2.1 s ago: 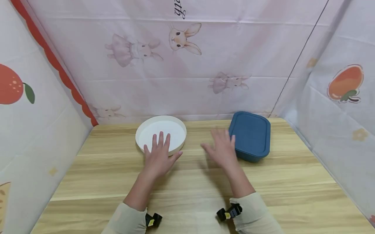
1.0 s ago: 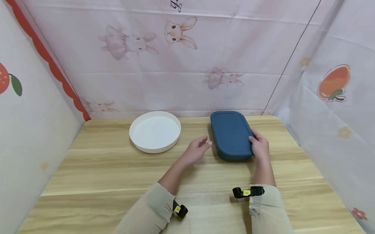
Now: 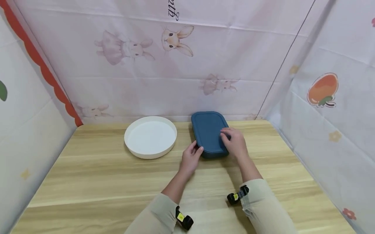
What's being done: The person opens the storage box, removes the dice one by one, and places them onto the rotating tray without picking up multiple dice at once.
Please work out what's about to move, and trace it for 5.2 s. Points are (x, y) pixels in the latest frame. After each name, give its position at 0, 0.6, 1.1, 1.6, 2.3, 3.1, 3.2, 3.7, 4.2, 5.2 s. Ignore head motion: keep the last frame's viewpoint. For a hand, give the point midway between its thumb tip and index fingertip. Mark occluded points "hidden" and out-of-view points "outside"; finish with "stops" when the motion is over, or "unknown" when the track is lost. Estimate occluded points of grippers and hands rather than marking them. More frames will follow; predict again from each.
blue box lid: (210, 132) (214, 133) (216, 127) (250, 134) (248, 137) (245, 140) stops
left hand: (197, 143) (197, 143) (197, 143) (197, 144) (197, 144) (166, 140) (153, 141) (129, 145) stops
right hand: (217, 133) (202, 152) (211, 139) (270, 137) unknown

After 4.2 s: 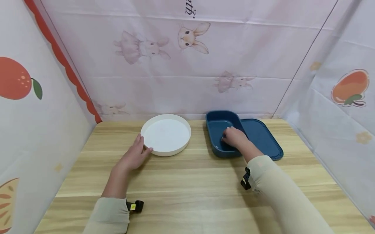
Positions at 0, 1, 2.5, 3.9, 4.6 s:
small white die: hidden (204, 123) (159, 145) stops
right hand: (220, 138) (200, 124) (157, 145) (224, 139) (223, 141)

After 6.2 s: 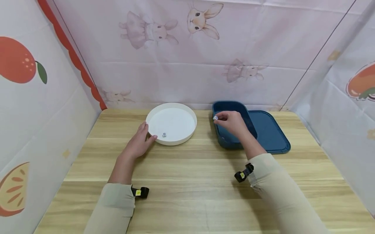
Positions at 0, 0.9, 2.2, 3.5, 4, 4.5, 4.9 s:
small white die: (216, 118) (170, 134) stops
small white die: hidden hidden hidden hidden hidden (223, 121) (207, 116)
right hand: (211, 120) (168, 135) (227, 122) (229, 131) (227, 129) (220, 122) (203, 117)

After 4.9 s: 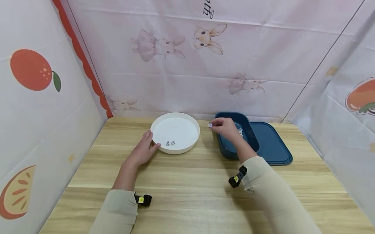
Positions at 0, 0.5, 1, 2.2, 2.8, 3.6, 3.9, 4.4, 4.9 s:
small white die: (210, 125) (184, 136) (178, 141) stops
small white die: hidden hidden hidden hidden hidden hidden hidden (230, 133) (218, 122)
right hand: (206, 126) (181, 137) (176, 141) (209, 127) (232, 130) (231, 135) (229, 136) (227, 133) (214, 123)

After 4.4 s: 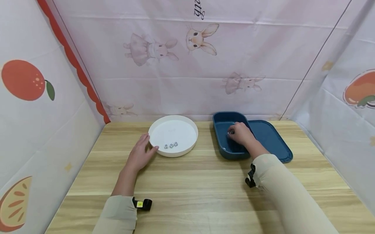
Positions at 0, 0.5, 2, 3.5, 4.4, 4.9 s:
small white die: (229, 133) (215, 122) (181, 142) stops
right hand: (225, 134) (211, 124) (178, 143) (232, 135) (232, 138) (221, 128)

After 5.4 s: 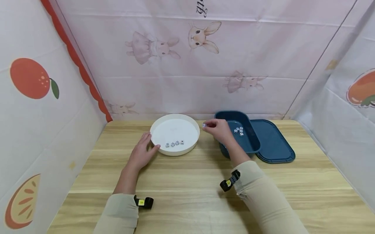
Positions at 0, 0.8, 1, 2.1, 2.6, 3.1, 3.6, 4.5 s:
small white die: (204, 125) (186, 140) stops
small white die: hidden hidden hidden hidden hidden hidden (233, 132) (217, 123)
right hand: (200, 126) (183, 140) (182, 141) (231, 122) (233, 131) (232, 130) (230, 132) (213, 124)

